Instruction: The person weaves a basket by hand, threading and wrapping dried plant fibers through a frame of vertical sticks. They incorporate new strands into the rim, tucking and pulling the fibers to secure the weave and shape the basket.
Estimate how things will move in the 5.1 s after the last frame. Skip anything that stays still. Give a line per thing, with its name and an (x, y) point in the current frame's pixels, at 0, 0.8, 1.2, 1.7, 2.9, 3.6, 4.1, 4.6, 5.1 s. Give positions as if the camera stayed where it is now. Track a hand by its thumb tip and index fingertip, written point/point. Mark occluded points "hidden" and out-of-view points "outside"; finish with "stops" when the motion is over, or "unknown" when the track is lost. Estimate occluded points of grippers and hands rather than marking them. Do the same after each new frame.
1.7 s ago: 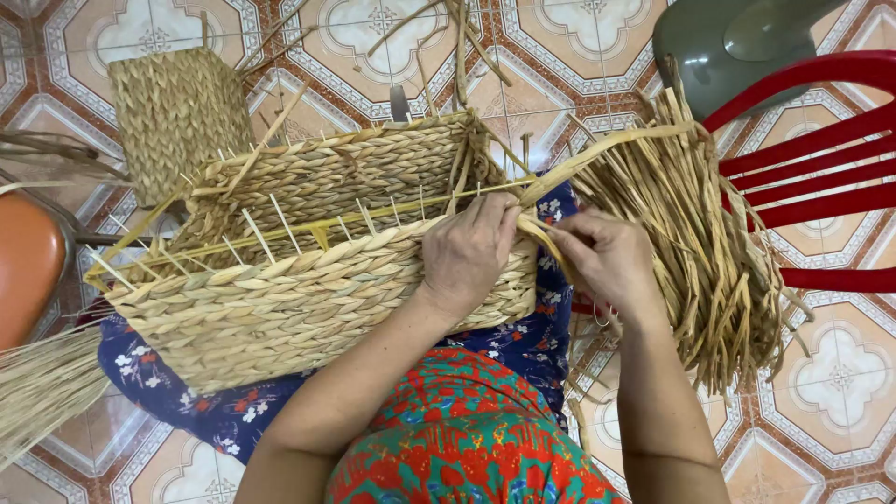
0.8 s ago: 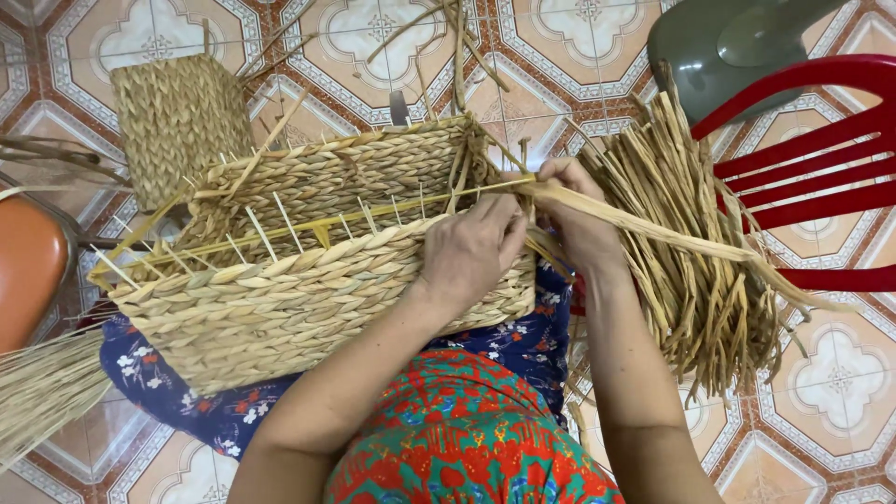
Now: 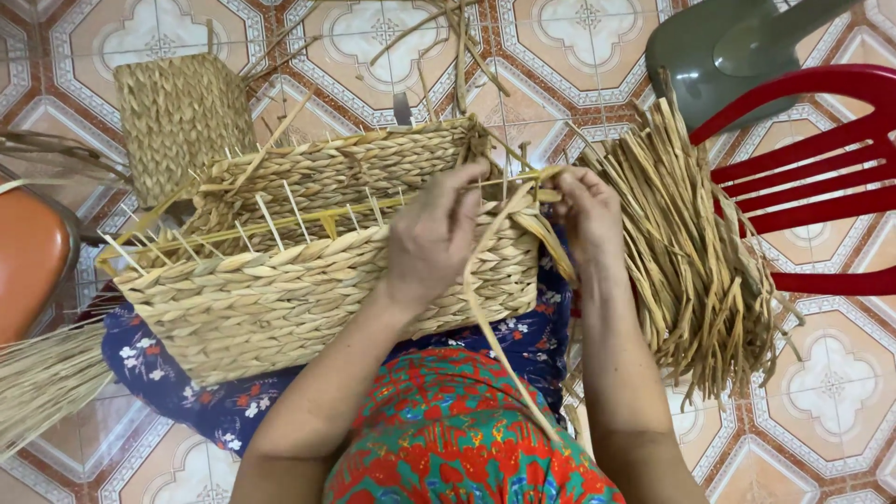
large woven basket with yellow frame: (333, 256) (325, 254) (335, 258) (339, 256) (387, 292) (286, 333) (287, 342) (273, 357) (262, 368)
long dried weaving strand: (483, 322) (440, 197) hidden hidden (460, 429) (372, 496) (440, 480) outside outside
left hand: (476, 194)/(479, 173) (310, 179)/(312, 166) (506, 229)/(520, 206) (535, 205)/(538, 182) (250, 362)/(224, 357) (198, 425)/(175, 407) (201, 417)/(194, 396) (199, 411)/(187, 400) (210, 416)/(197, 405)
right hand: (562, 176)/(558, 175) (664, 174)/(650, 181) (623, 212)/(586, 216) (553, 179)/(548, 175) (579, 194)/(584, 174) (474, 318)/(487, 299) (238, 389)/(198, 378) (248, 465)/(196, 482) (261, 449)/(206, 417)

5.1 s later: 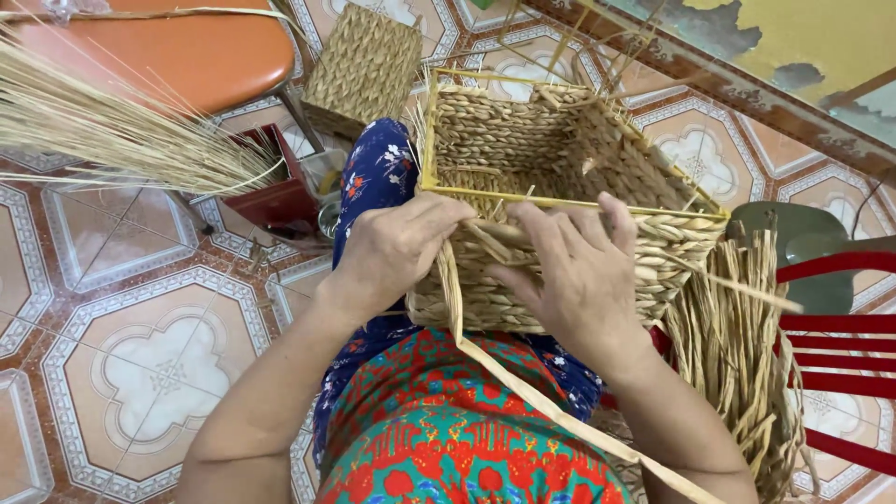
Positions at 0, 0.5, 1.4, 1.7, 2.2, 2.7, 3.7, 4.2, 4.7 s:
long dried weaving strand: (546, 406) (558, 397) (650, 342) (668, 265) (583, 248) (587, 283) hidden hidden hidden
left hand: (451, 227)/(465, 209) (444, 197)/(456, 194) (468, 219)/(466, 212) (483, 228)/(493, 210) (479, 210)/(487, 198) (473, 209)/(471, 203) (496, 226)/(497, 210) (516, 236)/(531, 221) (502, 226)/(501, 209)
right hand: (490, 268)/(519, 205) (524, 262)/(516, 241) (480, 264)/(479, 253) (571, 258)/(585, 216) (582, 257)/(610, 258) (498, 297)/(514, 283) (501, 265)/(506, 260) (562, 248)/(579, 234) (506, 301)/(527, 277)

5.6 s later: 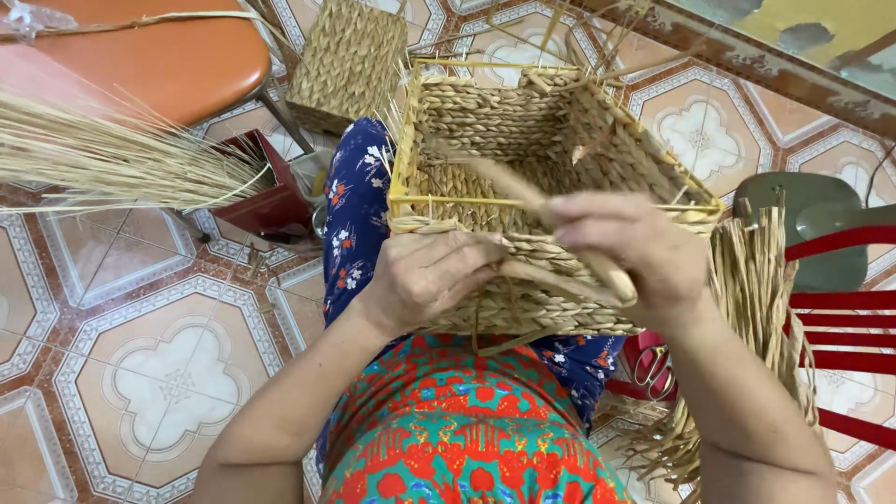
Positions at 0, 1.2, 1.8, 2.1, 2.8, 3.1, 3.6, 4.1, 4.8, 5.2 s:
large woven basket with yellow frame: (539, 199) (530, 193) (525, 191) (531, 195) (578, 197) (590, 189) (554, 192) (548, 194) (557, 196) (556, 192)
long dried weaving strand: (595, 266) (541, 261) (537, 156) (522, 200) (611, 245) (401, 194) (299, 220) (290, 234) (520, 377) (506, 362)
left hand: (496, 269)/(496, 251) (492, 282)/(488, 263) (490, 244)/(483, 212) (492, 235)/(481, 201) (582, 262)/(586, 230) (479, 183)/(490, 206) (414, 183)/(445, 199) (408, 202)/(445, 210) (548, 215)/(535, 215) (556, 222)/(544, 220)
right hand: (572, 251)/(569, 231) (479, 212)/(474, 218) (565, 88)/(577, 78) (537, 212)/(516, 205) (637, 200)/(602, 198) (667, 93)/(655, 90) (509, 257)/(535, 219) (545, 226)/(543, 212) (581, 167)/(568, 150) (567, 178)/(544, 194)

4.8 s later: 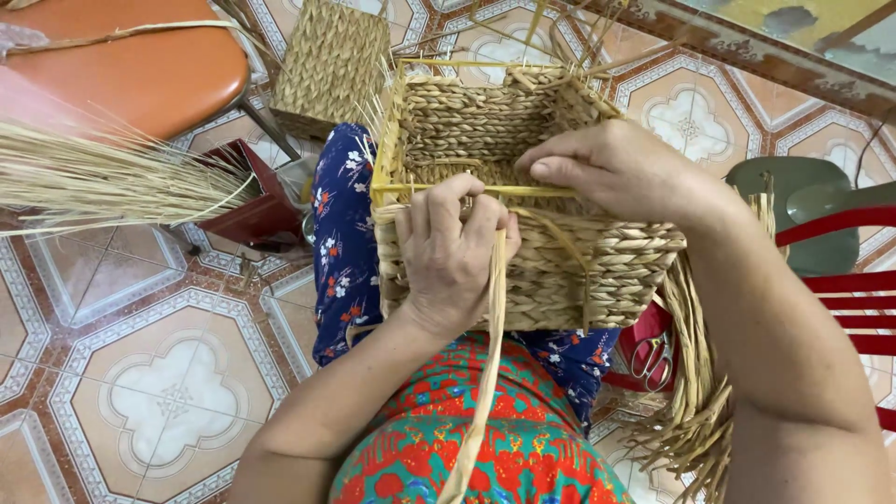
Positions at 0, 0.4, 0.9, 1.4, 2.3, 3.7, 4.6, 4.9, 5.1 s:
long dried weaving strand: (489, 378) (479, 354) (479, 344) (378, 376) (397, 411) stops
left hand: (510, 215)/(496, 216) (518, 222)/(504, 221) (513, 224)/(503, 214) (473, 308)/(479, 259) (497, 275)/(496, 233) (461, 245)/(461, 228) (450, 237)/(452, 223) (444, 235)/(450, 206) (455, 240)/(452, 190)
right hand: (539, 166)/(527, 149) (529, 177)/(510, 193) (512, 220)/(494, 218) (485, 211)/(486, 223) (460, 188)/(448, 182) (455, 183)/(426, 178) (477, 241)/(475, 222) (506, 251)/(506, 237) (510, 259)/(511, 247)

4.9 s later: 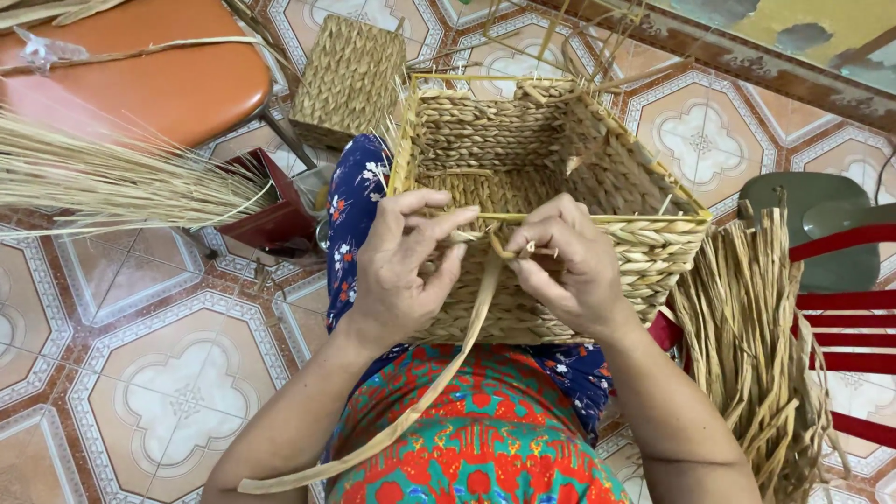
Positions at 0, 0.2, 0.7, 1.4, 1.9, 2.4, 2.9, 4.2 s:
large woven basket with yellow frame: (532, 210) (533, 210) (533, 207) (521, 206) (515, 204) (522, 203) stops
long dried weaving strand: (417, 410) (417, 410) (403, 397) (408, 394) (473, 378) (301, 228) (300, 283) (368, 234)
left hand: (458, 241)/(465, 213) (468, 246)/(467, 198) (480, 259)/(496, 224) (452, 262)/(470, 249) (418, 296)/(439, 268) (434, 274)/(429, 245) (464, 264)/(457, 239) (313, 246)/(347, 217)
right hand: (517, 259)/(517, 245) (521, 267)/(522, 255) (516, 295)/(518, 291) (533, 332)/(520, 327) (493, 253)/(489, 237) (482, 219)/(475, 208) (470, 227)/(466, 215) (453, 226)/(451, 208)

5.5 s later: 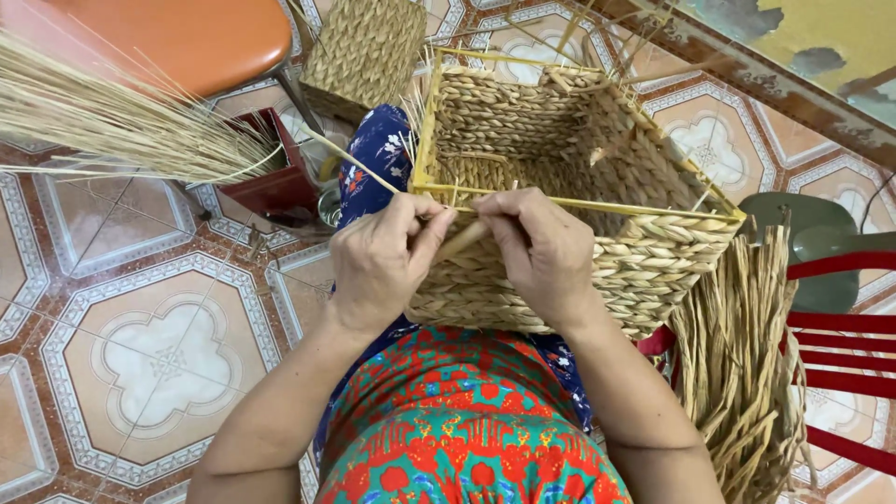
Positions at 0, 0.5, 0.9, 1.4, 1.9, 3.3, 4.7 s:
large woven basket with yellow frame: (560, 196) (567, 199) (563, 196) (591, 199) (591, 199) (591, 199) (575, 201)
flat dried fiber strand: hidden hidden hidden hidden hidden (634, 316) (424, 199)
left hand: (450, 215)/(431, 214) (451, 213)/(436, 213) (439, 214)/(428, 215) (399, 193)/(390, 184) (312, 174)/(317, 164) (638, 346)/(642, 259) (506, 238)/(510, 205)
right hand: (495, 211)/(494, 201) (530, 236)/(551, 209) (526, 230)/(541, 229) (817, 321)/(804, 308) (744, 346)/(751, 340) (687, 338)/(696, 310) (522, 250)/(536, 247)

